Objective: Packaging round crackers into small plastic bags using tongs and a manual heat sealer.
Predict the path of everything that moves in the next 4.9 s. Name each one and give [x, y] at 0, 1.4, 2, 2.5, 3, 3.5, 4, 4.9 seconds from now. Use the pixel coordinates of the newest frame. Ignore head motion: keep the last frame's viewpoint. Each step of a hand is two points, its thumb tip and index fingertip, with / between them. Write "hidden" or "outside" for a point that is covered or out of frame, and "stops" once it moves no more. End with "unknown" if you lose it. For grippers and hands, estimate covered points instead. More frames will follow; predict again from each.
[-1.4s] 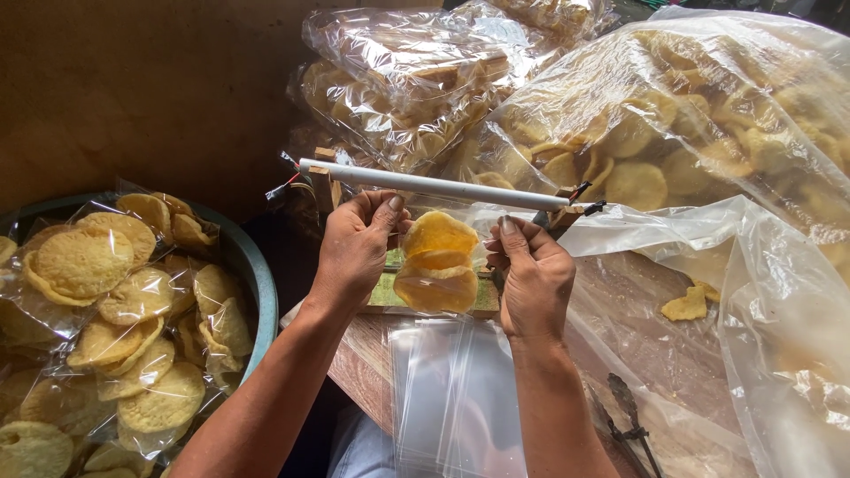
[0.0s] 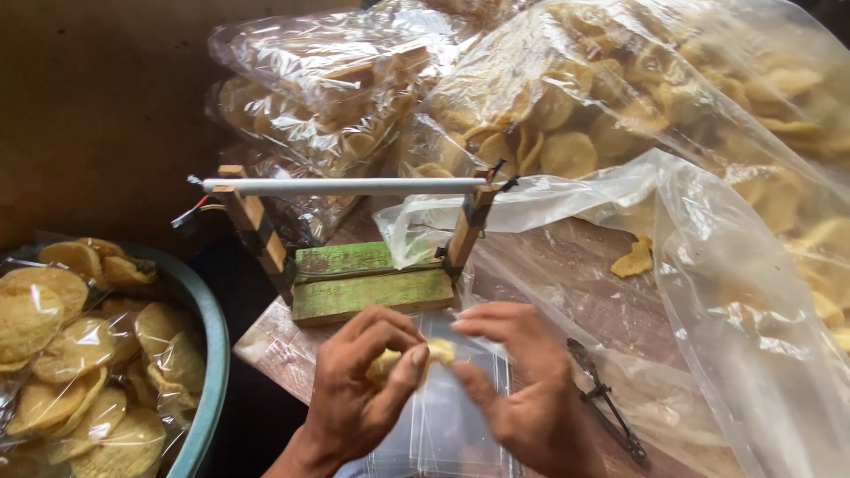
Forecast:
small filled bag of crackers: [405, 361] [480, 404] [320, 354] [166, 307] stops
left hand: [421, 348]/[417, 362] [476, 421]/[474, 383] [188, 365]/[215, 326] [448, 442]/[445, 407] [451, 388]/[448, 362] [447, 379]/[440, 342] [439, 398]/[436, 356] [534, 415]/[512, 380]
right hand: [453, 364]/[455, 330] [503, 444]/[513, 385] [471, 471]/[494, 410] [476, 463]/[471, 451] [543, 418]/[529, 393] outside/[548, 383] [549, 410]/[541, 392] [508, 415]/[506, 415]

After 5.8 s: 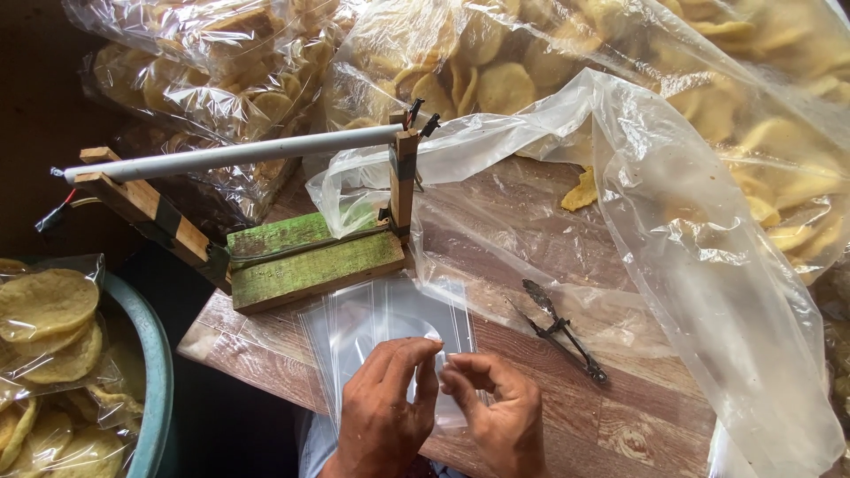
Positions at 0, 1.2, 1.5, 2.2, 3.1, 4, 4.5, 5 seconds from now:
small clear plastic bag: [418, 358] [426, 367] [430, 369] [427, 374] [427, 377] [438, 379] [438, 370] [466, 350]
metal tongs with black tape: [558, 327] [556, 311] [538, 213] [521, 179] [560, 248] [650, 286] [610, 270] [573, 311]
curled yellow cracker: hidden hidden hidden hidden [517, 193] [562, 246] [553, 248] [497, 273]
rough browned yellow cracker: hidden hidden hidden hidden [504, 217] [563, 264] stops
left hand: [434, 355]/[437, 348] [407, 362]/[427, 332] [413, 366]/[432, 335] [411, 374]/[429, 343] [412, 374]/[429, 347] [422, 374]/[437, 344] [430, 364]/[446, 337] [442, 336]/[464, 302]
right hand: [444, 383]/[445, 366] [565, 344]/[570, 332] [553, 225]/[548, 251] [522, 174]/[519, 193] [574, 255]/[563, 268] [672, 305]/[671, 300] [632, 282]/[629, 286] [598, 341]/[596, 319]

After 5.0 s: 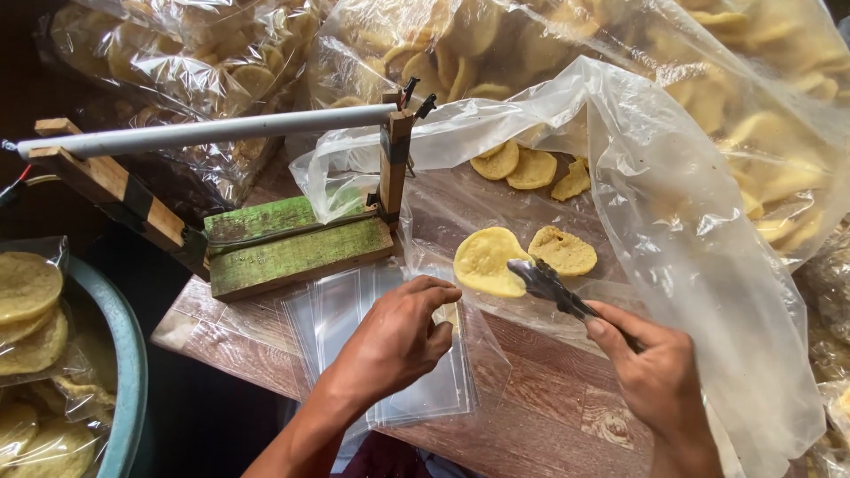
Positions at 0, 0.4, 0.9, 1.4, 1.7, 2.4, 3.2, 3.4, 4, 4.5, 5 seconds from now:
small clear plastic bag: [458, 339] [443, 326] [462, 324] [432, 331] [439, 346] [430, 339] [432, 348] [442, 337] [419, 341] [388, 300] [402, 309]
metal tongs with black tape: [567, 300] [582, 329] [554, 345] [517, 366] [473, 352] [483, 367] [466, 358] [502, 341] [482, 341] [574, 271] [574, 199]
curled yellow cracker: [491, 262] [481, 293] [470, 322] [415, 333] [418, 330] [417, 328] [396, 342] [426, 337] [396, 337] [366, 312] [378, 322]
left hand: [436, 325]/[458, 290] [443, 319]/[464, 305] [437, 311]/[462, 271] [502, 358]/[531, 317] [525, 410]/[561, 371] [406, 311]/[400, 264] [402, 335]/[409, 321] [385, 324]/[394, 309] [396, 328]/[400, 306] [353, 313]/[356, 285] [356, 323]/[372, 290]
right hand: [590, 330]/[589, 308] [608, 366]/[617, 323] [575, 384]/[578, 339] [524, 392]/[522, 359] [512, 406]/[520, 420] [499, 398]/[505, 369] [488, 384]/[490, 396] [532, 366]/[523, 340] [498, 361]/[496, 330] [615, 295]/[602, 293] [589, 202]/[581, 222]

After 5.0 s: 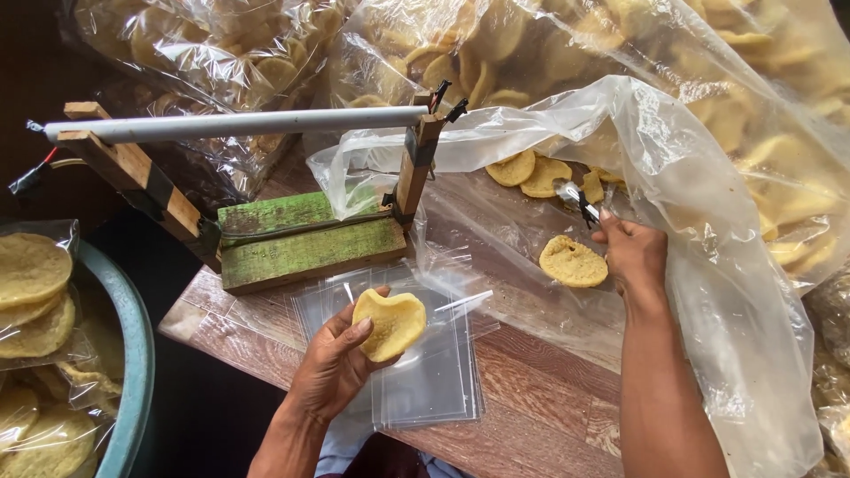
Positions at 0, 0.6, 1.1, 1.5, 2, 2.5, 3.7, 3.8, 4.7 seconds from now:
small clear plastic bag: [414, 312] [415, 310] [418, 315] [418, 313] [419, 316] [417, 314] [428, 337] [429, 335] [420, 342]
metal tongs with black tape: [588, 211] [587, 230] [581, 257] [587, 258] [615, 320] [609, 333] [525, 345] [524, 342] [485, 339]
curled yellow cracker: [389, 324] [391, 322] [392, 328] [393, 325] [390, 322] [390, 320] [389, 334] [389, 334] [375, 361]
round yellow cracker: [546, 177] [540, 202] [544, 223] [548, 217] [534, 275] [526, 297] [449, 332] [448, 332] [415, 336]
left hand: [369, 324]/[384, 291] [368, 319]/[378, 299] [372, 319]/[382, 300] [365, 314]/[364, 291] [362, 307]/[375, 298] [363, 308]/[383, 299] [384, 313]/[402, 297] [384, 316]/[398, 304] [400, 329]/[410, 319]
right hand: [604, 215]/[594, 234] [606, 250]/[613, 245] [599, 275]/[600, 272] [600, 283]/[605, 268] [625, 354]/[655, 327] [625, 365]/[652, 343] [569, 355]/[565, 352] [566, 356]/[565, 349] [530, 347]/[518, 339]

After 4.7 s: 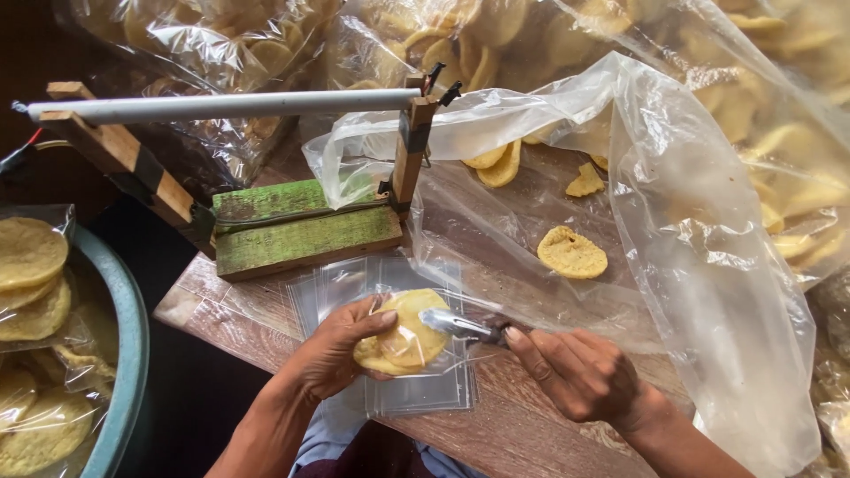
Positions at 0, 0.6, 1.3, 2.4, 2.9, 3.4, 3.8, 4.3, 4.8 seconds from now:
small clear plastic bag: [418, 333] [393, 303] [408, 315] [408, 309] [409, 314] stops
metal tongs with black tape: [483, 332] [623, 272] [633, 287] [637, 229] [514, 191] [494, 174] [521, 193] [588, 228] [553, 136]
rough browned yellow cracker: [572, 252] [572, 252] [574, 245] [584, 239] stops
round yellow cracker: [412, 328] [376, 306] [389, 313] [390, 310] [391, 314] [394, 320] [394, 318] [390, 311] [388, 314]
pear-shaped yellow cracker: [485, 155] [485, 155] [485, 155] [485, 155] [485, 155] [481, 154] [492, 160] [528, 212] [532, 213]
left hand: [397, 320]/[408, 310] [348, 316]/[358, 284] [362, 319]/[375, 284] [358, 311]/[368, 285] [359, 316]/[374, 293] [361, 319]/[377, 296] [361, 318]/[379, 293] [358, 314]/[376, 295] [357, 316]/[369, 292]
right hand: [529, 341]/[516, 332] [644, 297]/[646, 288] [660, 297]/[649, 317] [640, 246]/[654, 237] [529, 208]/[527, 218] [500, 192]/[499, 206] [533, 210]/[529, 217] [599, 245]/[598, 256] [560, 140]/[559, 162]

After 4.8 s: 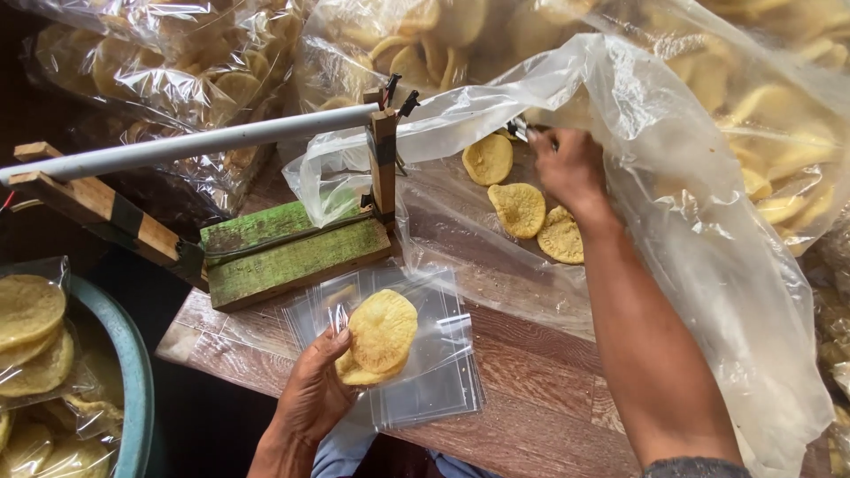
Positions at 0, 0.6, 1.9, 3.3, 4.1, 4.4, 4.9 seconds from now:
small clear plastic bag: [400, 329] [401, 330] [401, 314] [399, 318] [390, 315] [387, 315] [399, 316]
metal tongs with black tape: [525, 131] [518, 170] [587, 302] [560, 308] [549, 290] [549, 286] [513, 294]
round yellow cracker: [487, 159] [475, 161] [482, 293] [456, 288] [446, 302] [444, 301] [415, 306]
left hand: [349, 336]/[361, 309] [348, 336]/[368, 317] [357, 328]/[360, 297] [361, 339]/[352, 302] [343, 332]/[339, 298] [341, 335]/[336, 295] [357, 334]/[351, 297]
right hand: [532, 134]/[534, 157] [535, 168]/[541, 199] [622, 343]/[620, 301] [589, 350]/[597, 307] [590, 329]/[583, 283] [593, 319]/[582, 276] [545, 326]/[535, 283]

